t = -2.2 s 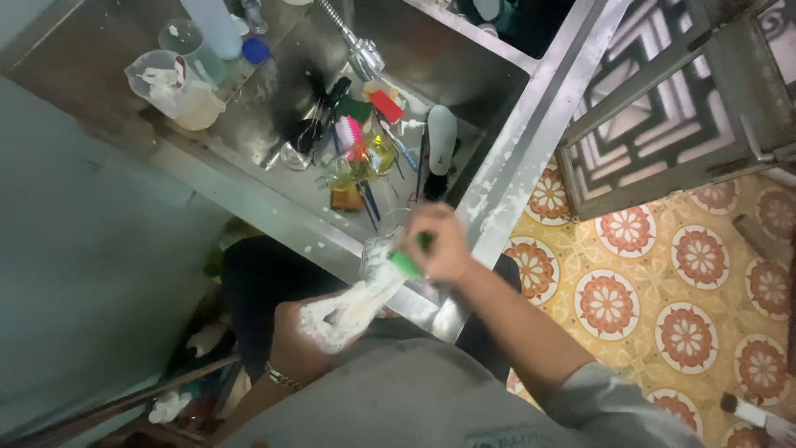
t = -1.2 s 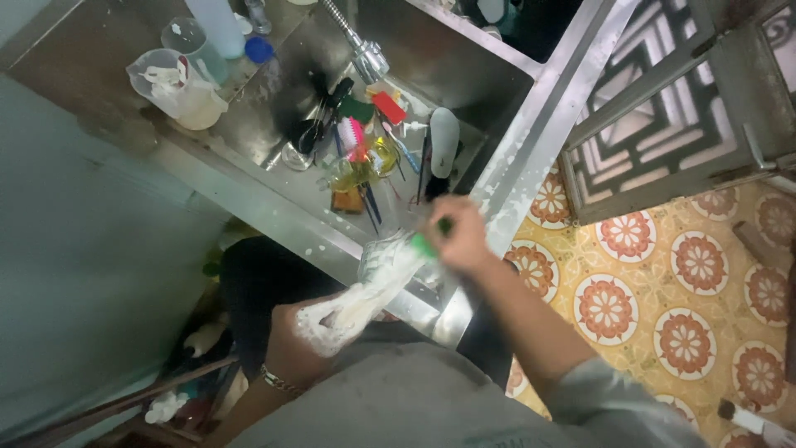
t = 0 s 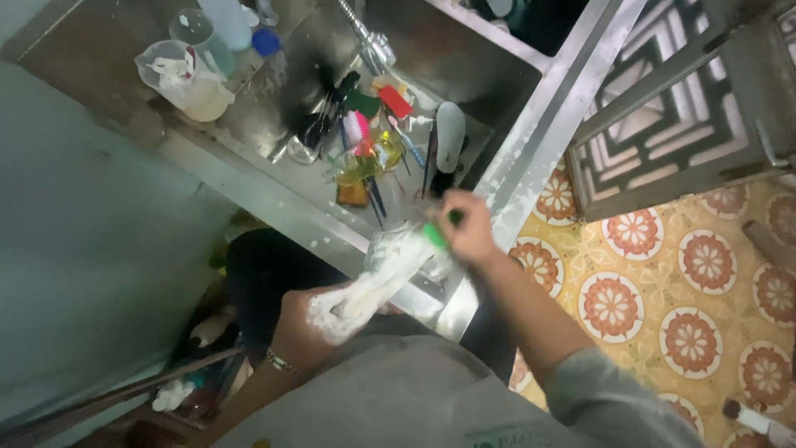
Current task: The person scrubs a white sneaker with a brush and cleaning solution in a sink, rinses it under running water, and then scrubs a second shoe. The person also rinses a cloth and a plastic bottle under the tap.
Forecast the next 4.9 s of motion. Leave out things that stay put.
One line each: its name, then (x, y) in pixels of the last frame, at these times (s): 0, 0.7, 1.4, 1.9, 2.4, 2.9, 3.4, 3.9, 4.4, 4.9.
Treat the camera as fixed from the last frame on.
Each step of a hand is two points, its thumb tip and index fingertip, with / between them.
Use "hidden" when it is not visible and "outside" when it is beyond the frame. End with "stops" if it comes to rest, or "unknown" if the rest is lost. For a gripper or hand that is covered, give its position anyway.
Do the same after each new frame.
white sneaker: (371, 284) (369, 271) (375, 244) (397, 241) (382, 248) (356, 201) (360, 210) (356, 217) (346, 230) (344, 238)
green scrub brush: (437, 233) (444, 229) (478, 244) (461, 286) (483, 272) (445, 156) (441, 152) (438, 149) (438, 135) (429, 139)
black scrub brush: (443, 183) (443, 183) (443, 183) (443, 183) (443, 183) hidden hidden hidden hidden (418, 159)
left hand: (369, 316)/(357, 283) (361, 298)/(345, 298) (420, 263)/(443, 201) (451, 252)/(461, 202) (458, 271)/(469, 226) (378, 239)/(385, 193) (337, 268)/(341, 271) (320, 255)/(322, 247) (310, 263)/(314, 265) (339, 244)/(323, 248)
right hand: (433, 209)/(447, 225) (444, 211)/(451, 220) (484, 219)/(489, 232) (469, 253)/(474, 267) (494, 238)/(492, 253) (471, 161)/(475, 166) (424, 187)/(425, 178) (424, 190)/(435, 187) (440, 173)/(440, 141) (426, 171)/(433, 164)

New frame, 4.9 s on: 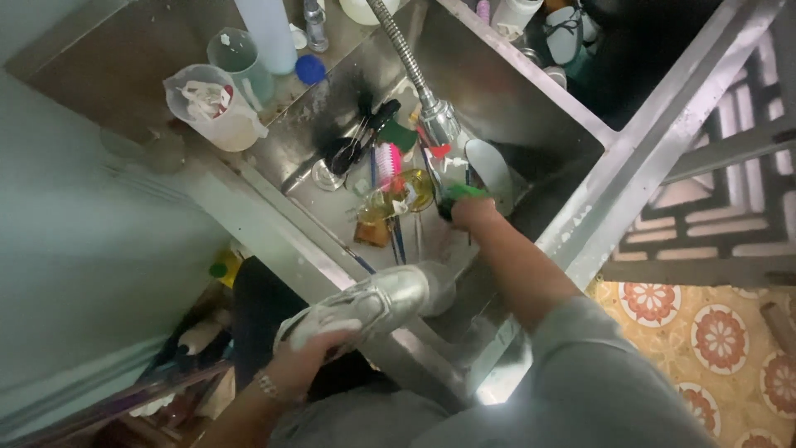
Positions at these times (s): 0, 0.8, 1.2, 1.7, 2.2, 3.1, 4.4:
white sneaker: (363, 310) (391, 303) (424, 300) (431, 314) (429, 312) (446, 304) (435, 305)
green scrub brush: (465, 194) (471, 215) stops
black scrub brush: (448, 209) (470, 233) (489, 254) (457, 306) (485, 288) (428, 324) (438, 308)
left hand: (358, 324)/(338, 312) (379, 302)/(355, 300) (393, 282)/(421, 285) (388, 277)/(442, 285) (372, 277)/(436, 282) (366, 278)/(422, 273) (366, 274)/(429, 277)
right hand: (455, 225)/(463, 217) (428, 279)/(425, 266) (507, 306)/(512, 270) (483, 340)/(482, 330) (496, 321)/(497, 316) (447, 354)/(450, 352) (453, 347)/(454, 342)

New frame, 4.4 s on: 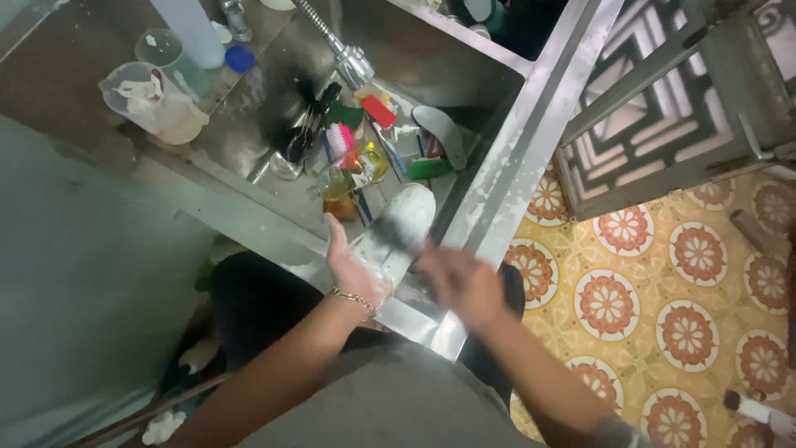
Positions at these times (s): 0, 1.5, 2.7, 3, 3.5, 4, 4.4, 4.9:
white sneaker: (396, 234) (400, 248) (385, 246) (387, 246) (388, 243) (408, 213) (397, 238) (382, 234)
black scrub brush: (398, 234) (399, 275) (445, 224) (454, 225) (407, 252) (440, 216) (436, 222) (376, 292)
left hand: (324, 214)/(388, 215) (421, 312)/(423, 276) (444, 295)/(417, 283) (437, 293)/(426, 282) (420, 283)/(429, 282) (366, 201)/(382, 193) (320, 189)/(362, 202) (339, 194)/(366, 197)
right hand: (418, 264)/(419, 263) (438, 288)/(437, 284) (459, 250)/(457, 235) (470, 248)/(468, 255) (438, 281)/(439, 274) (456, 253)/(458, 248) (448, 257)/(450, 252) (414, 299)/(412, 293)

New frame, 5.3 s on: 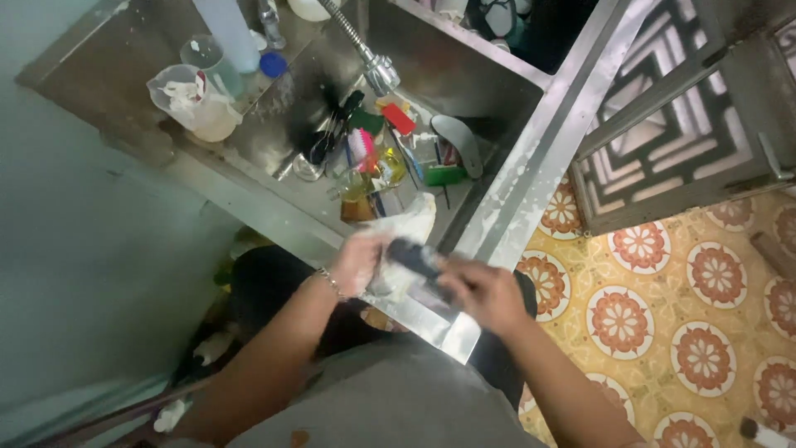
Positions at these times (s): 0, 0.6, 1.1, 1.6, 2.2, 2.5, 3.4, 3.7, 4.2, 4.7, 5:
white sneaker: (398, 236) (398, 232) (420, 227) (422, 224) (413, 217) (406, 209) (376, 220) (367, 213) (388, 211) (417, 181) (429, 149)
black scrub brush: (415, 259) (419, 261) (454, 217) (471, 221) (445, 241) (427, 237) (422, 236) (415, 232) stops
left hand: (390, 235)/(389, 220) (417, 270)/(411, 240) (407, 240)/(403, 211) (427, 259)/(400, 211) (404, 256)/(380, 206) (401, 239)/(377, 195) (368, 243)/(345, 203) (356, 242)/(332, 203) (390, 258)/(398, 230) (399, 227)/(419, 211) (377, 183)/(384, 153)
right hand: (439, 284)/(437, 278) (448, 281)/(454, 279) (475, 255)/(479, 254) (485, 261)/(489, 254) (474, 266)/(472, 265) (449, 266)/(456, 255) (444, 263)/(448, 253) (438, 260)/(441, 248) (424, 235)/(427, 237) (431, 163)/(422, 169) (429, 127)/(443, 137)

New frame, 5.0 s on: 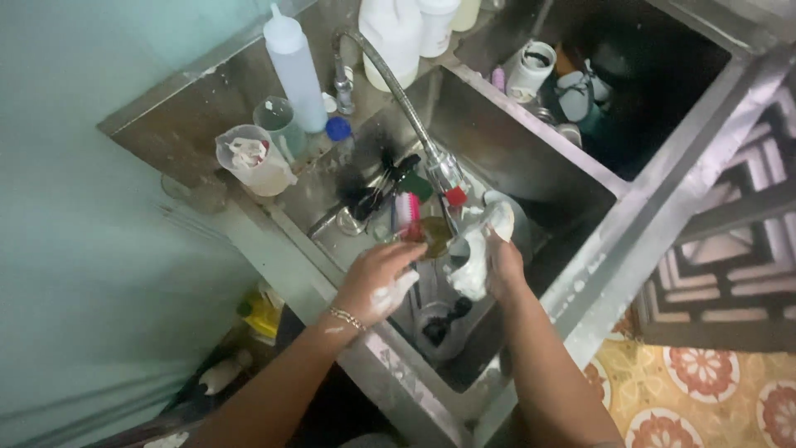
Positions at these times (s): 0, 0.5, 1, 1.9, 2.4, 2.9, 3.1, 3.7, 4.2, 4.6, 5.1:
white sneaker: (479, 246) (465, 246) (475, 245) (479, 239) (472, 240) (464, 246) (453, 255) (448, 262) (449, 254) (448, 253) (489, 235)
foamy red-handled brush: (249, 152) (260, 149) (219, 124) (254, 159) stops
left hand: (416, 274)/(430, 245) (290, 140)/(262, 136) (199, 99)/(207, 103) (420, 156)/(413, 124) (393, 95)/(349, 57) (388, 83)/(369, 75) (401, 190)/(393, 178) (424, 208)/(414, 205) (430, 207)/(414, 204) (439, 214)/(419, 201) (472, 261)/(470, 203)
right hand: (484, 227)/(496, 233) (467, 222)/(485, 227) (483, 224)/(488, 235) (483, 210)/(494, 222) (480, 217)/(474, 221) (468, 221)/(473, 227) (455, 232)/(457, 234) (476, 221)/(450, 228) (484, 202)/(459, 212) (485, 203)/(464, 215) (528, 204)/(505, 200)

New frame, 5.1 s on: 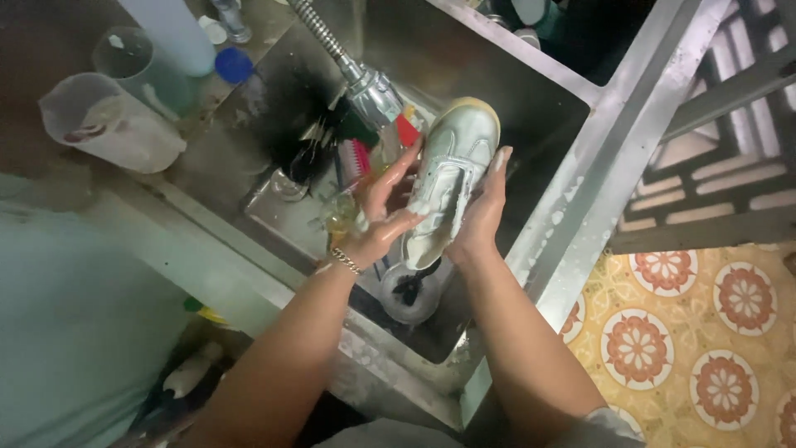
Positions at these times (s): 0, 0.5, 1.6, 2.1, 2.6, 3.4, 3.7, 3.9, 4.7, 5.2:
white sneaker: (448, 182) (435, 179) (406, 143) (418, 145) (420, 160) (449, 162) (459, 219) (478, 287) (405, 340) (411, 340)
black scrub brush: (412, 285) (412, 285) (412, 285) (412, 285) (412, 285) (412, 285) (412, 285) (422, 278) (466, 250) (497, 229)
left hand: (431, 218)/(419, 143) (421, 208)/(409, 152) (384, 202)/(373, 172) (379, 163)/(378, 141) (394, 154)/(397, 161) (401, 164)/(400, 193) (441, 216)/(421, 227) (483, 278)/(481, 265) (373, 334)/(397, 309) (384, 316)/(402, 304)
right hand: (492, 133)/(462, 133) (476, 123)/(451, 137) (414, 140)/(441, 110) (440, 127)/(453, 125) (436, 127)/(445, 146) (438, 192)/(495, 133) (449, 264)/(467, 212) (446, 298)/(444, 268) (409, 289)/(416, 281) (532, 278)/(526, 282)

